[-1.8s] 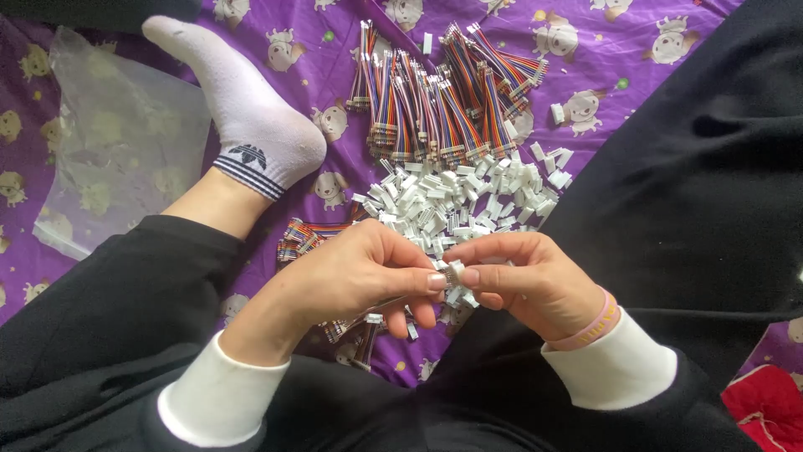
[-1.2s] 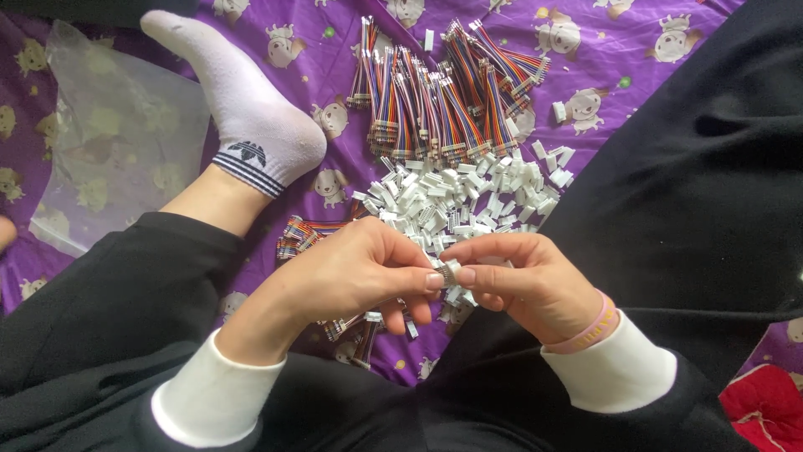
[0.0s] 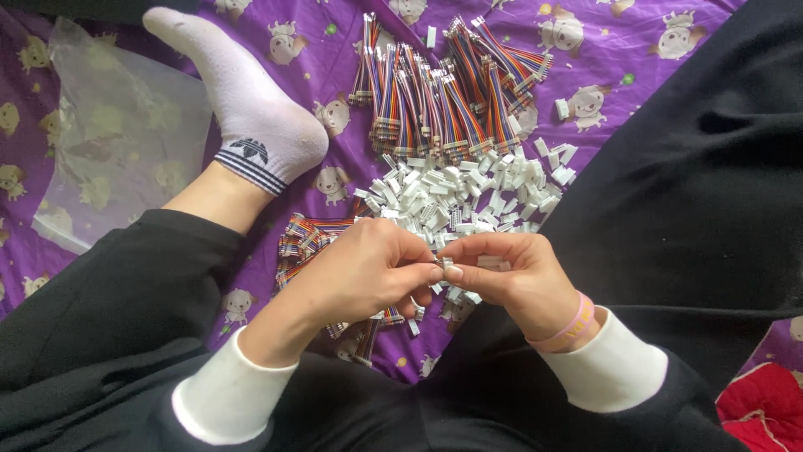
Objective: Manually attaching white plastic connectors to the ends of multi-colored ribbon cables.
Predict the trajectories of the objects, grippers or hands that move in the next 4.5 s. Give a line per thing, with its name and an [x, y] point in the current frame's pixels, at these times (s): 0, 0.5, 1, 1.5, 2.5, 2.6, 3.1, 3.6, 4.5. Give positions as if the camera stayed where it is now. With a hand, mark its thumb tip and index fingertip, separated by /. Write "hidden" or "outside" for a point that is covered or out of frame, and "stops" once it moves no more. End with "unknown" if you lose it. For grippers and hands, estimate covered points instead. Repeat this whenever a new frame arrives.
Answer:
multi-colored ribbon cable: [424, 270] [413, 280] [425, 266] [429, 259] [391, 242] [362, 234] hidden hidden hidden
multi-colored ribbon cable: hidden hidden hidden hidden hidden hidden [505, 91] [444, 183] [454, 223]
white plastic connector: [448, 264] [450, 264] [452, 257] [453, 249] [418, 243] hidden hidden hidden hidden
left hand: [428, 276]/[437, 290] [421, 258]/[434, 275] [425, 270]/[433, 290] [436, 269]/[439, 292] [401, 259]/[383, 290] [361, 287]/[355, 292] [405, 241]/[409, 232] [466, 198]/[480, 191] [458, 227]/[468, 228]
right hand: [441, 274]/[442, 256] [452, 269]/[448, 249] [451, 266]/[447, 246] [454, 259]/[454, 242] [481, 219]/[471, 210] [525, 173]/[510, 181] [509, 140]/[514, 143] [456, 248]/[458, 247] [481, 190]/[461, 191]

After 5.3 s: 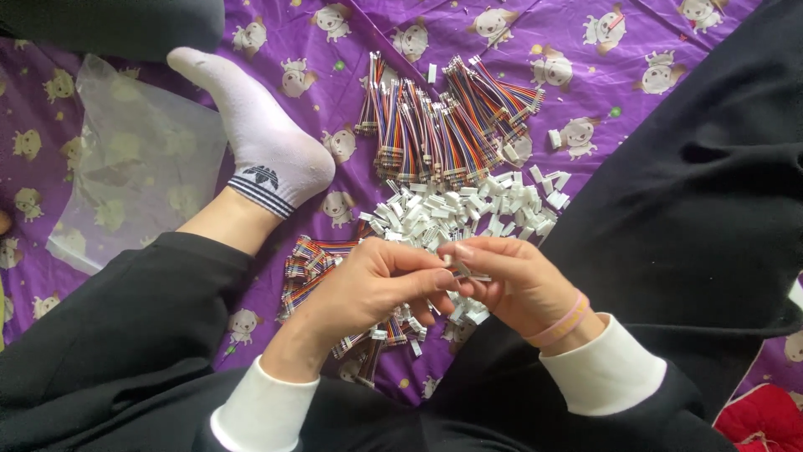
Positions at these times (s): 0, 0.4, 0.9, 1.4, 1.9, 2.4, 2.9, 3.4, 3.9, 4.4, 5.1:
multi-colored ribbon cable: [439, 271] [441, 271] [392, 291] [426, 270] [428, 259] [424, 269] [426, 265] [427, 266] [419, 264] [419, 259] hidden
white plastic connector: [458, 266] [457, 272] [455, 259] [453, 258] [446, 255] [450, 256] [448, 254] [445, 260] [439, 259] [439, 253] hidden
left hand: [452, 278]/[463, 281] [440, 276]/[453, 275] [433, 276]/[444, 281] [429, 273]/[439, 278] [428, 262]/[436, 277] [432, 254]/[440, 276] [423, 265]/[438, 277] [421, 279]/[429, 290] [426, 272]/[434, 286] [426, 262]/[422, 272] [443, 232]/[455, 222]
right hand: [462, 248]/[446, 250] [455, 280]/[442, 259] [465, 261]/[450, 242] [461, 261]/[450, 243] [444, 262]/[444, 249] [457, 259]/[451, 241] [451, 264]/[448, 250] [447, 268]/[447, 256] [439, 266]/[437, 253] [437, 259]/[435, 245] [497, 186]/[492, 188]

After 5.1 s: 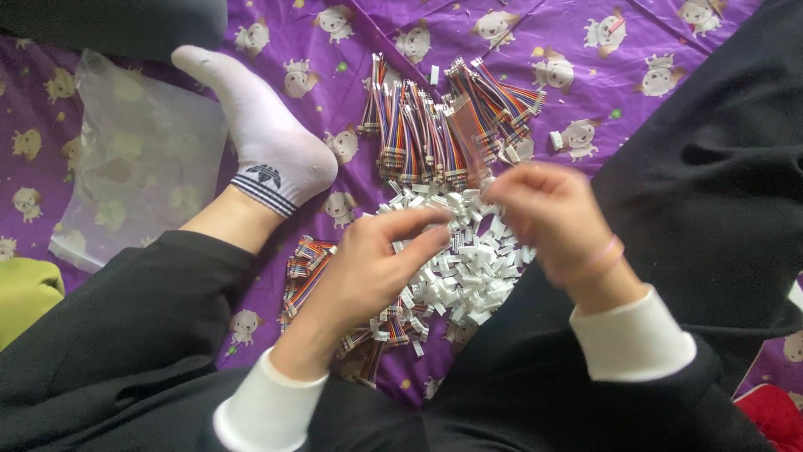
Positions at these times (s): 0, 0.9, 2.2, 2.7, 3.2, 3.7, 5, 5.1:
multi-colored ribbon cable: [468, 144] [421, 231] [442, 241] [440, 260] [422, 281] [422, 280] [426, 272] [427, 271]
white plastic connector: hidden hidden [475, 234] [457, 257] [455, 266] stops
left hand: [443, 234]/[455, 224] [433, 207]/[449, 198] [448, 247]/[462, 245] [445, 267]/[455, 267] [435, 286]/[444, 288] [433, 285]/[444, 293] [424, 283]/[434, 297] [421, 285]/[432, 297]
right hand: [496, 188]/[491, 189] [446, 279]/[441, 285] [486, 221]/[450, 194] [468, 254]/[450, 233] [469, 267]/[456, 254] [467, 269]/[456, 254] [455, 268]/[448, 256] [454, 269]/[447, 256]

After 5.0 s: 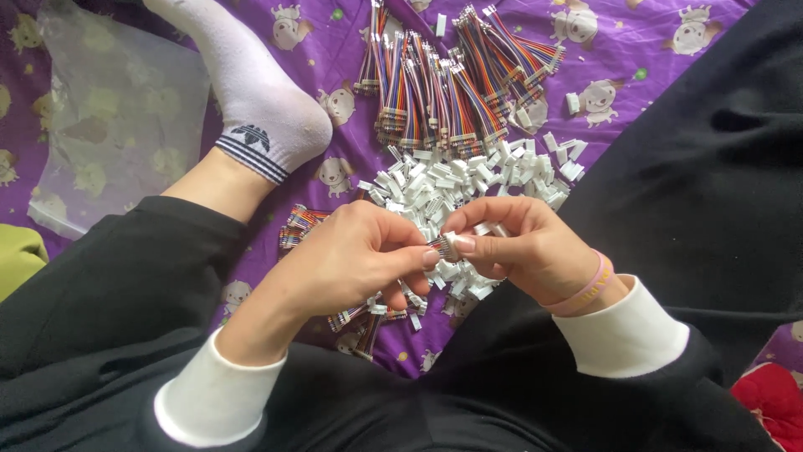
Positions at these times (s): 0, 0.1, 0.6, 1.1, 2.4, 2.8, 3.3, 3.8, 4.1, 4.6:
multi-colored ribbon cable: [427, 249] [427, 248] [426, 243] [425, 240] [422, 234] [406, 244] hidden hidden hidden hidden
multi-colored ribbon cable: hidden hidden hidden hidden hidden hidden [479, 111] [431, 164] [425, 183] [434, 257]
white plastic connector: [450, 244] [450, 243] [446, 237] [441, 234] [441, 232] [429, 234] hidden hidden hidden hidden
left hand: [424, 261]/[435, 275] [421, 262]/[432, 276] [420, 258]/[431, 271] [425, 256]/[435, 276] [418, 239]/[428, 257] [409, 240]/[421, 275] [399, 250]/[407, 235] [441, 187]/[454, 185] [450, 194]/[463, 185] [457, 230]/[474, 240]
right hand: [457, 245]/[450, 232] [456, 247]/[449, 233] [455, 243]/[450, 230] [447, 241]/[445, 227] [440, 237]/[440, 223] [438, 238]/[434, 224] [484, 142]/[498, 134] [458, 219]/[439, 225] [443, 230]/[433, 247] [463, 195]/[447, 211]

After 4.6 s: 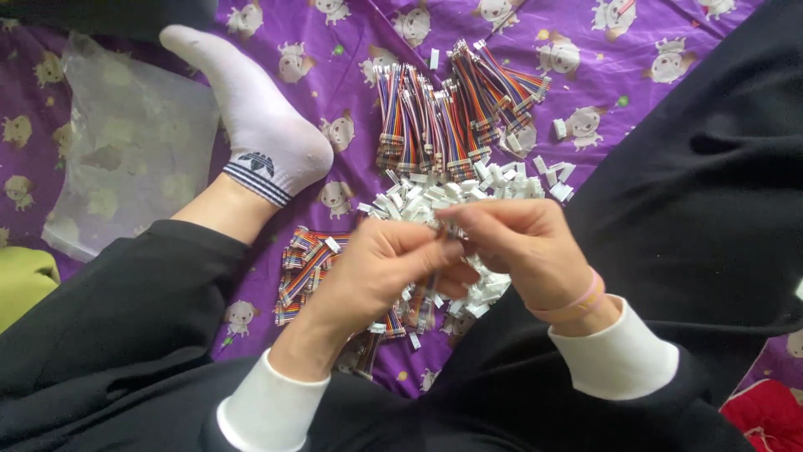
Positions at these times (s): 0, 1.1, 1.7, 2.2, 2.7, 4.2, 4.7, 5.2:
multi-colored ribbon cable: [434, 270] [420, 283] [412, 285] [412, 280] [406, 281] [423, 257] stops
white plastic connector: hidden [455, 239] [460, 254] [450, 255] [450, 258] [444, 253] [443, 248] [441, 248]
left hand: [455, 244]/[472, 253] [446, 262]/[460, 262] [443, 266]/[455, 269] [428, 274]/[441, 280] [425, 276]/[439, 280] [418, 269]/[430, 279] [421, 266]/[438, 274] [420, 263]/[435, 282]
right hand: [461, 211]/[446, 227] [465, 239]/[449, 223] [459, 271]/[441, 232] [462, 262]/[445, 240] [461, 265]/[445, 241] [456, 259]/[444, 240] [448, 255]/[443, 238] [443, 256]/[440, 240]

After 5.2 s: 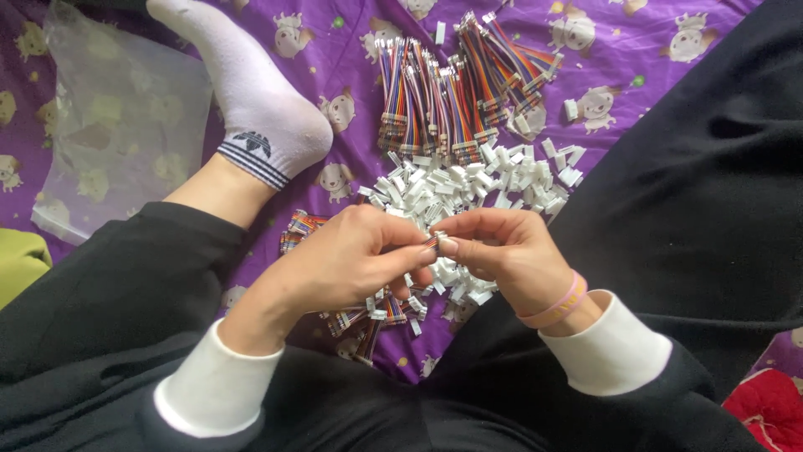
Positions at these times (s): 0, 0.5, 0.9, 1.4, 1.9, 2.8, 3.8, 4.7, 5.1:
multi-colored ribbon cable: [423, 247] [418, 241] [414, 238] [397, 240] hidden hidden hidden hidden hidden
multi-colored ribbon cable: hidden hidden hidden hidden [462, 153] [448, 201] [441, 280] [434, 273] [426, 290]
left hand: [420, 257]/[435, 276] [418, 248]/[428, 268] [412, 244]/[412, 251] [393, 248]/[399, 236] [473, 183]/[489, 195] [462, 198]/[478, 196] [477, 245]/[486, 260] [454, 269]/[468, 271] [454, 284]/[468, 282]
right hand: [443, 248]/[440, 232] [437, 249]/[438, 236] [441, 242]/[434, 226] [508, 83]/[521, 74] [506, 196]/[496, 198] [458, 242]/[447, 260] [474, 222]/[463, 223] [463, 249]/[450, 234] [460, 266]/[439, 255]

